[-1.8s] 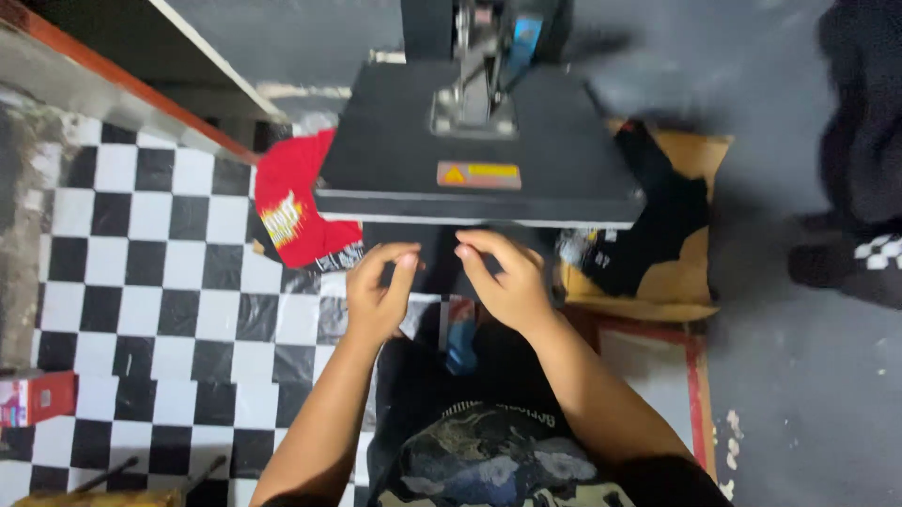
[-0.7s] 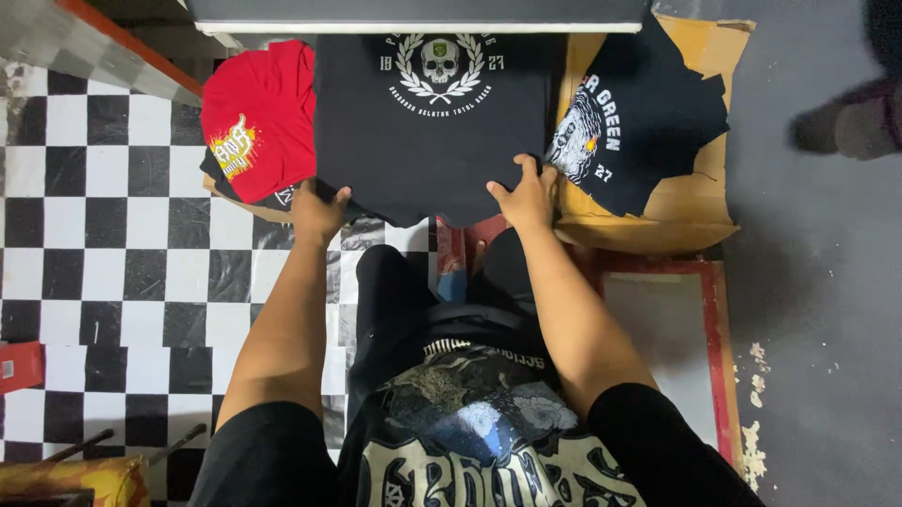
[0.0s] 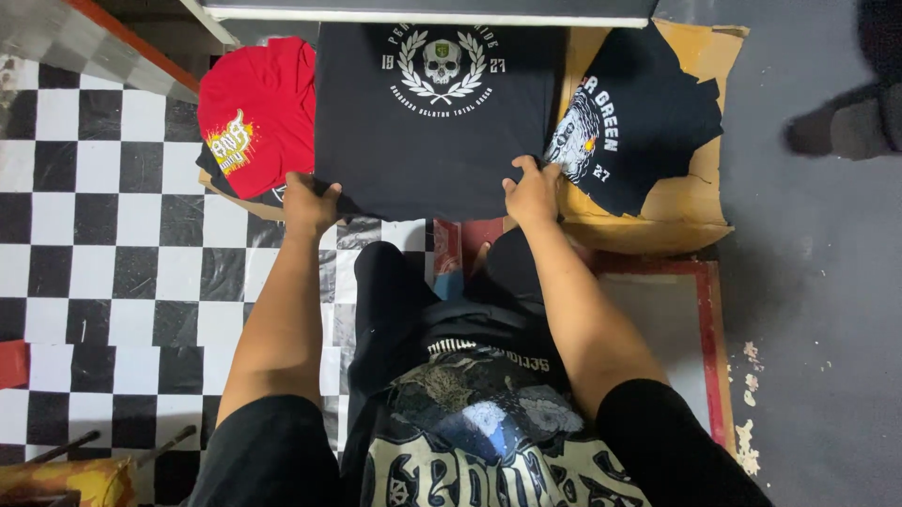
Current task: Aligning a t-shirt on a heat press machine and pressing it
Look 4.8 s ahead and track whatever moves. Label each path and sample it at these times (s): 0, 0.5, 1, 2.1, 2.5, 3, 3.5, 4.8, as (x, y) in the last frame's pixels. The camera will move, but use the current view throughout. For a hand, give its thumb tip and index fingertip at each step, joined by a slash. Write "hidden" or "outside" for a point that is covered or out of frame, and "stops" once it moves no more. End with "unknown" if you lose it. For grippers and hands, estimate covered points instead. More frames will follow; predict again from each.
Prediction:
black t-shirt with white skull and laurel print: (438, 99) (438, 118) (439, 158) (441, 150) stops
left hand: (336, 186)/(310, 178) (336, 219)/(311, 211) (337, 267)/(308, 255) (445, 243)/(420, 182) (445, 243)/(419, 181) (444, 242)/(417, 182) (443, 241)/(417, 180) (475, 166)/(424, 158)
right hand: (506, 181)/(517, 166) (509, 214)/(518, 198) (511, 266)/(517, 247) (444, 232)/(451, 194) (467, 219)/(487, 186) (470, 217)/(486, 184) (472, 223)/(464, 195) (470, 190)/(464, 170)

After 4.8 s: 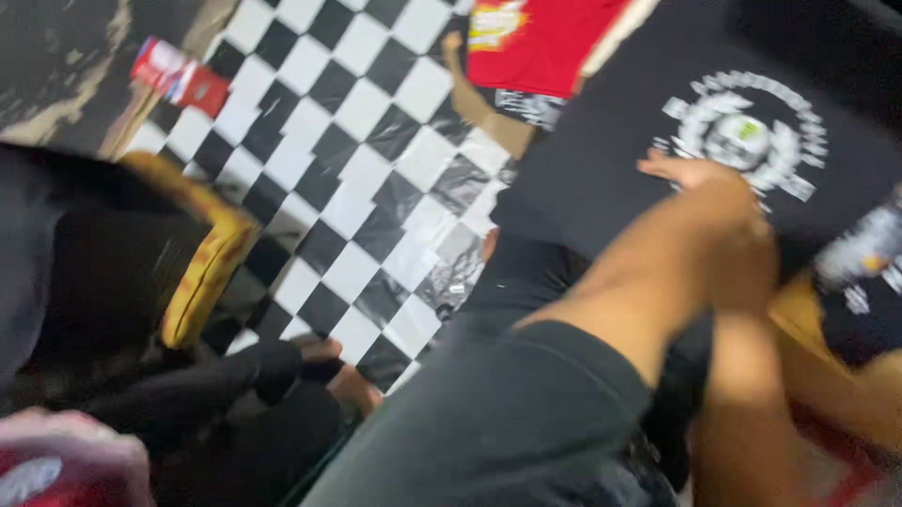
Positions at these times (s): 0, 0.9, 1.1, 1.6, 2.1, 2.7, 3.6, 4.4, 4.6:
black t-shirt with white skull and laurel print: (726, 141) (726, 141) (726, 141) (726, 141) (726, 141) (726, 141) (737, 195) (766, 162) (765, 153)
left hand: (727, 210)/(673, 167) (766, 235)/(692, 210) (635, 180)/(615, 192) (662, 249)/(664, 218) (635, 252)/(662, 201) (635, 255)/(656, 208) (539, 256)/(544, 191) (562, 213)/(576, 157) (559, 199)/(576, 145)
right hand: (704, 231)/(713, 207) (705, 275)/(725, 254) (687, 265)/(706, 244) (686, 269)/(698, 240) (694, 267)/(703, 235) (703, 267)/(721, 234) (676, 356)/(757, 313) (718, 318)/(774, 279) (718, 309)/(777, 265)

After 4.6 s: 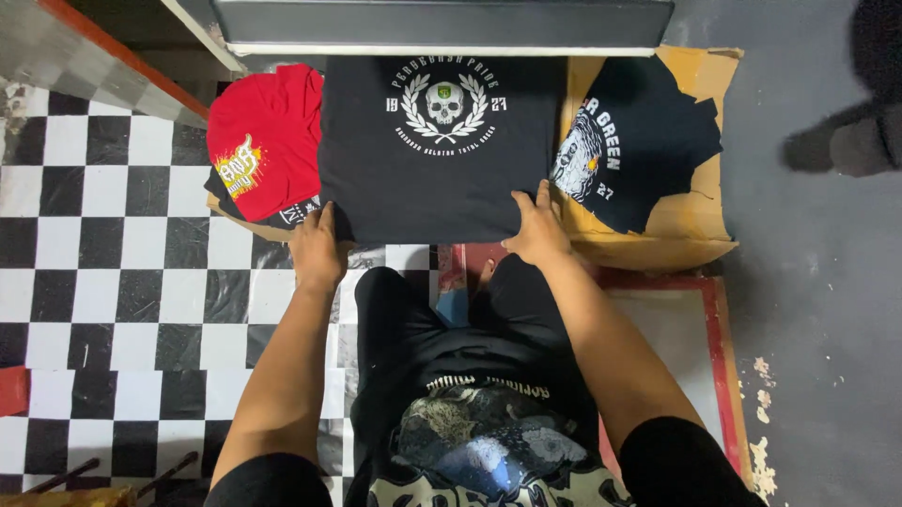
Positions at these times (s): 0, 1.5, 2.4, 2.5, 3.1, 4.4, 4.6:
black t-shirt with white skull and laurel print: (444, 132) (444, 132) (442, 184) (437, 180) (433, 193) (322, 223) (294, 233)
left hand: (351, 247)/(330, 202) (314, 219)/(308, 224) (301, 249)/(306, 248) (293, 225)/(310, 226) (314, 221)/(328, 228) (92, 265)/(64, 256) (74, 287)/(37, 269)
right hand: (504, 247)/(514, 194) (557, 220)/(561, 220) (553, 212)/(555, 217) (573, 194)/(533, 196) (541, 202)/(510, 207) (518, 158)/(527, 133) (495, 173)/(507, 135)

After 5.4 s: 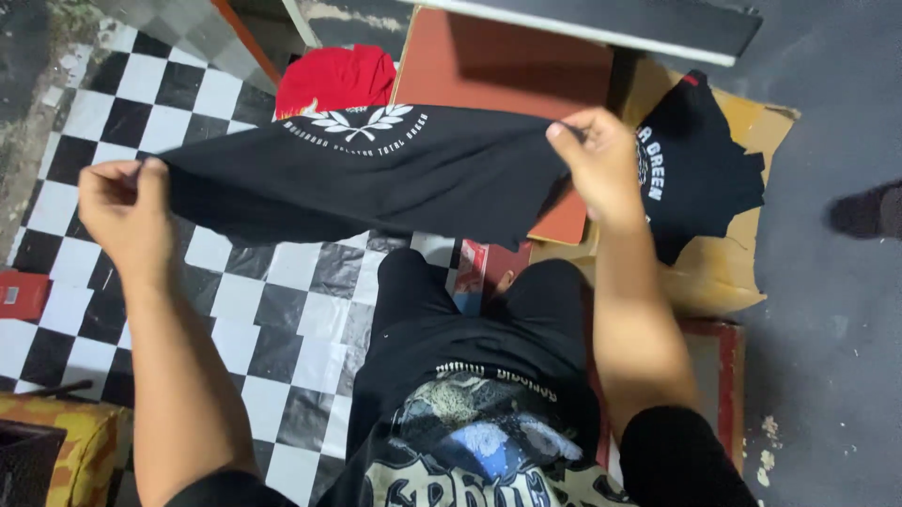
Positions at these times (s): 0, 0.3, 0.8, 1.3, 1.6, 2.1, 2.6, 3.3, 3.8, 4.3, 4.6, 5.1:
black t-shirt with white skull and laurel print: (359, 169) (416, 183) (412, 176) (444, 234) (477, 255) (426, 233) (382, 275) (334, 282) (260, 80) (329, 129) stops
left hand: (149, 163)/(132, 172) (373, 166)/(362, 165) (445, 202)/(456, 189) (407, 238)/(401, 208) (391, 236)/(384, 226) (338, 250)/(330, 232) (281, 268)/(270, 257) (212, 277)/(206, 266) (151, 112)/(137, 100) (324, 223)/(316, 208) (401, 215)/(396, 199) (535, 217)/(530, 196)
right hand: (552, 129)/(560, 127) (463, 154)/(469, 141) (453, 202)/(450, 169) (485, 225)/(469, 221) (545, 208)/(533, 200) (520, 224)/(498, 219) (441, 233)/(434, 221) (385, 241)/(379, 230) (347, 73)/(331, 63) (426, 198)/(424, 185) (458, 205)/(454, 193) (581, 223)/(582, 210)

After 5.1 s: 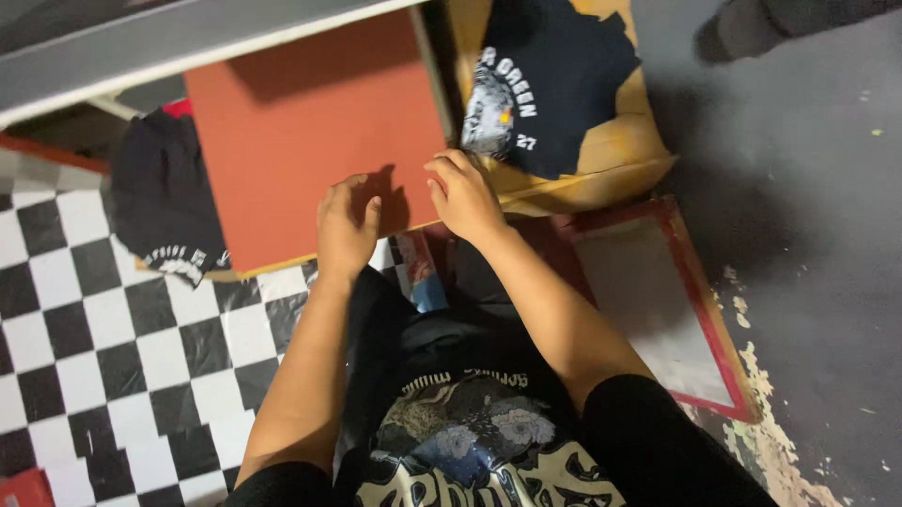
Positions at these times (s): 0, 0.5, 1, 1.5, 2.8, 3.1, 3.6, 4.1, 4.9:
black t-shirt with white 'GREEN 27' face print: (543, 85) (543, 85) (543, 85) (547, 86) (315, 271) (322, 260) (324, 248) (323, 233) (320, 230)
heat press sliding lower platen with red-brown pad: (321, 141) (321, 141) (321, 141) (321, 141) (321, 141) (307, 134) (302, 125) (305, 121) (313, 106)
left hand: (377, 198)/(363, 180) (418, 208)/(411, 189) (420, 210)/(414, 200) (406, 218)/(404, 206) (272, 249)/(266, 229) (275, 226)/(262, 215) (277, 218)/(262, 208) (273, 205)/(266, 194) (273, 211)/(259, 198)
right hand: (431, 181)/(425, 168) (477, 175)/(472, 156) (478, 185)/(469, 162) (515, 141)/(517, 137) (385, 221)/(387, 217) (381, 227)/(384, 190) (379, 214)/(383, 179) (381, 210)/(386, 172) (417, 179)/(433, 151)

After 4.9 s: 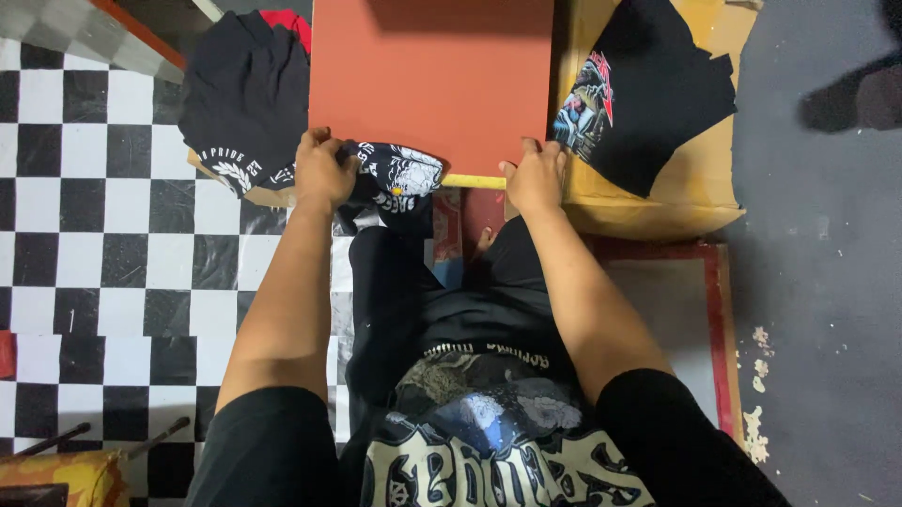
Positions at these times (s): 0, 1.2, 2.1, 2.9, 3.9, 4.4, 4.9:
black t-shirt with white 'GREEN 27' face print: (392, 190) (398, 175) (508, 173) (440, 165) (418, 204) (436, 204) (410, 229)
heat press sliding lower platen with red-brown pad: (430, 70) (414, 60) stops
left hand: (355, 159)/(345, 143) (369, 137)/(369, 122) (435, 147)/(446, 125) (420, 198)/(406, 163) (354, 170)/(350, 168) (379, 195)/(366, 181) (412, 204)/(403, 190)
right hand: (503, 166)/(525, 144) (415, 153)/(422, 129) (537, 119)/(539, 88) (443, 123)/(472, 96) (456, 144)/(447, 136) (472, 125)/(471, 131) (417, 196)/(418, 173)

